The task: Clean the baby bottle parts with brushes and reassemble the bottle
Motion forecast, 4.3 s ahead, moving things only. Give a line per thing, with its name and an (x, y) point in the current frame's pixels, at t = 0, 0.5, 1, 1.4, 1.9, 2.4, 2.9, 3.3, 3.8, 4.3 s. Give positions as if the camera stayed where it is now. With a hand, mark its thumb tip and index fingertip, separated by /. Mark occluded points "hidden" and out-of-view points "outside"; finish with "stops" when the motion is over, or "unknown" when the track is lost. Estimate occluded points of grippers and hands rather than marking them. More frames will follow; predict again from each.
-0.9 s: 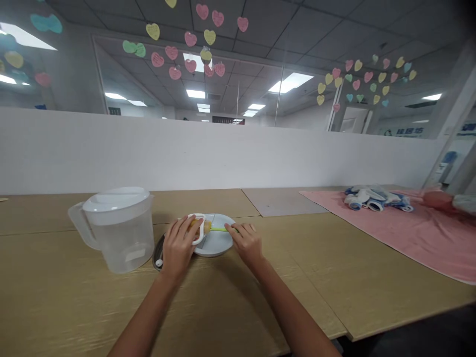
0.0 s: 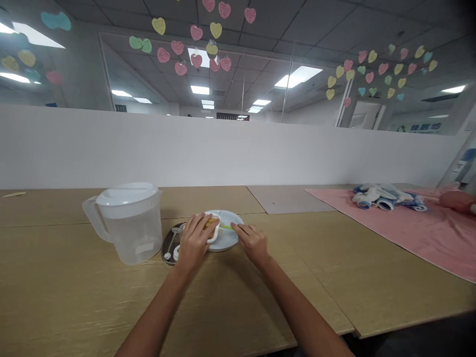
clear baby bottle with white handles: (207, 228) (193, 223) (194, 226) (211, 240) (239, 261) (230, 260) (227, 262) stops
yellow sponge brush with green handle: (222, 226) (229, 223) (252, 220) (248, 228) (250, 228) (248, 227) (248, 234) stops
thin wire straw brush: (222, 217) (222, 217) (222, 217) (222, 217) (222, 217) (222, 217) (222, 217) (197, 226) (215, 208) (218, 192)
clear straw piece with white weight: (171, 244) (171, 244) (171, 244) (171, 244) (171, 244) (171, 244) (171, 244) (150, 233) (159, 219) (194, 221)
left hand: (208, 231)/(217, 220) (195, 227)/(206, 216) (200, 228)/(206, 216) (221, 247)/(208, 227) (244, 271)/(238, 247) (231, 260)/(226, 243) (178, 235)/(179, 233) (182, 235)/(180, 243) (183, 221)/(182, 224) (208, 226)/(209, 226)
right hand: (237, 230)/(229, 225) (248, 223)/(241, 219) (261, 231)/(257, 224) (258, 235)/(252, 229) (255, 235)/(252, 230) (254, 232)/(252, 226) (221, 225)/(216, 222) (217, 231)/(214, 235) (231, 214)/(221, 206) (230, 208)/(223, 194)

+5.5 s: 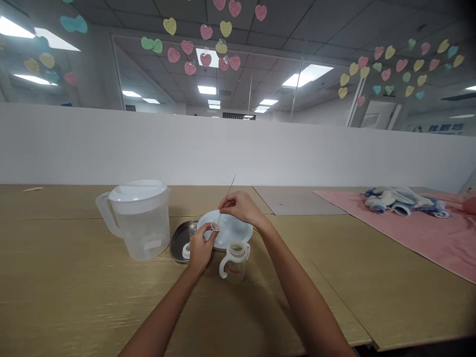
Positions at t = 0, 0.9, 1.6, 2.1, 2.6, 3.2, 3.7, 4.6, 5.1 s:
thin wire straw brush: (227, 196) (216, 213) (214, 221) hidden hidden (236, 195) (234, 219) (225, 225) (217, 230)
clear straw piece with white weight: (214, 228) (214, 228) (212, 229) (206, 228) (212, 228) (216, 230) (218, 231) (221, 227) (229, 230)
left hand: (217, 229)/(218, 226) (219, 229)/(221, 229) (218, 229)/(222, 230) (214, 226)/(216, 233) (216, 229)/(219, 233) (221, 231)/(223, 234) (222, 232)/(223, 235) (220, 231)/(222, 233) (191, 231)/(195, 227)
right hand: (222, 211)/(220, 211) (210, 202)/(207, 211) (206, 212)/(211, 224) (206, 216)/(209, 224) (201, 208)/(204, 216) (242, 180)/(240, 187) (246, 212)/(242, 211) (220, 229)/(219, 229) (232, 233)/(230, 232)

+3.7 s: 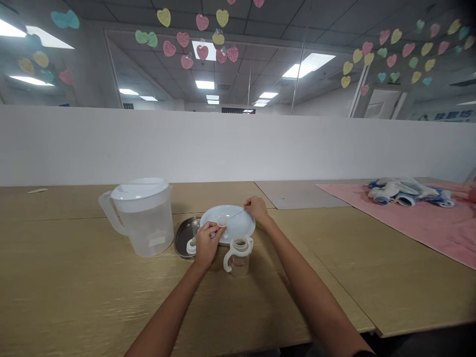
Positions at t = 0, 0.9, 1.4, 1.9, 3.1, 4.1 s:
thin wire straw brush: (237, 214) (227, 221) (220, 226) stops
clear straw piece with white weight: (220, 226) (223, 223) (232, 226) (225, 229) (229, 214) (234, 223)
white screw collar with nipple: (192, 246) (192, 246) hidden hidden hidden (194, 232)
left hand: (224, 227)/(226, 230) (223, 226)/(225, 228) (194, 227)/(198, 223) (189, 229)/(189, 224) (194, 233)/(197, 225) (187, 230)/(188, 221)
right hand: (248, 207)/(244, 207) (223, 225)/(221, 225) (234, 228)/(233, 227) (229, 234)/(228, 236) (224, 212)/(221, 218) (230, 222)/(229, 225)

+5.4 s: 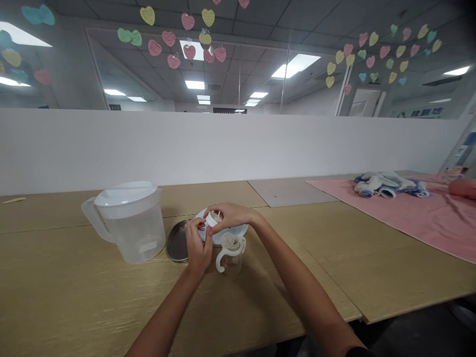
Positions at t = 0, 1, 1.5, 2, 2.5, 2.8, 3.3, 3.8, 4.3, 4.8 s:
white screw collar with nipple: (212, 219) (208, 217) (208, 231) (207, 235) (213, 216) (213, 219) (222, 218) (229, 237) (235, 239) (233, 241)
left hand: (209, 228)/(206, 222) (207, 227)/(210, 230) (209, 238)/(209, 235) (211, 240)/(206, 237) (204, 231)/(206, 233) (206, 231)/(206, 236) (213, 235)/(212, 222) (232, 255)/(223, 220) (232, 254)/(228, 236) (233, 254)/(229, 231)
right hand: (209, 234)/(205, 221) (206, 231)/(203, 214) (207, 248)/(204, 234) (207, 253)/(208, 241) (206, 232)/(208, 218) (206, 237)/(213, 225) (216, 229)/(218, 217) (224, 247)/(232, 233) (233, 245)/(236, 235) (243, 243)/(241, 243)

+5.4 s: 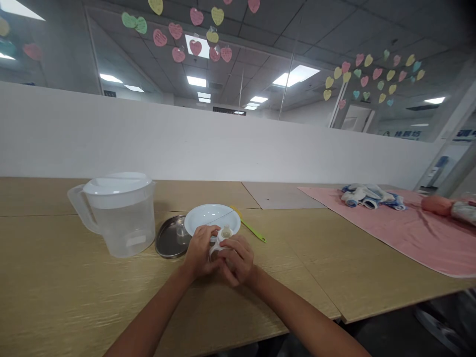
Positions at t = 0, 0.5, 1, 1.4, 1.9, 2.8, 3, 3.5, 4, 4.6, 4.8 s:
left hand: (221, 253)/(221, 230) (222, 253)/(225, 228) (221, 253)/(223, 233) (223, 251)/(223, 231) (223, 251)/(219, 233) (223, 253)/(226, 230) (226, 251)/(227, 229) (225, 251)/(223, 232) (222, 251)/(220, 227) (220, 253)/(221, 231) (212, 242)/(212, 223)
right hand: (223, 260)/(217, 258) (227, 259)/(220, 258) (223, 263)/(215, 262) (230, 233)/(229, 224) (237, 233)/(235, 228) (226, 259)/(220, 255) (238, 238)/(236, 229) (236, 244)/(233, 239) (228, 240)/(230, 224) (219, 238)/(229, 223) (219, 238)/(227, 226)

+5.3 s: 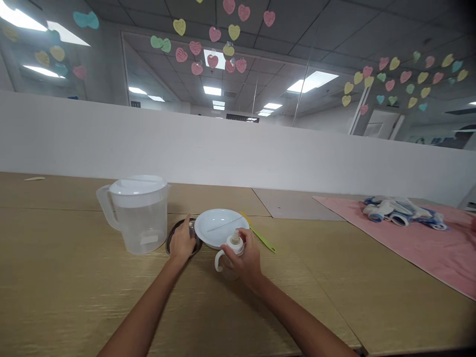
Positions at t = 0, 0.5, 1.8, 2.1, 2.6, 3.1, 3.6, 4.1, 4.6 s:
clear dome bottle cap: (191, 229) (185, 217) (237, 242) (237, 242) (236, 241) (235, 241) (235, 241) (237, 237) (237, 237)
left hand: (192, 232)/(191, 215) (192, 219)/(176, 207) (228, 247)/(234, 236) (227, 247)/(233, 237) (226, 246)/(232, 237) (225, 246)/(231, 237) (224, 249)/(230, 238) (233, 257)/(229, 230) (237, 258)/(236, 241)
right hand: (225, 246)/(235, 233) (225, 246)/(236, 232) (230, 248)/(234, 230) (230, 247)/(235, 231) (229, 247)/(236, 231) (228, 246)/(235, 229) (228, 250)/(235, 230) (238, 247)/(244, 223) (235, 241)/(239, 226)

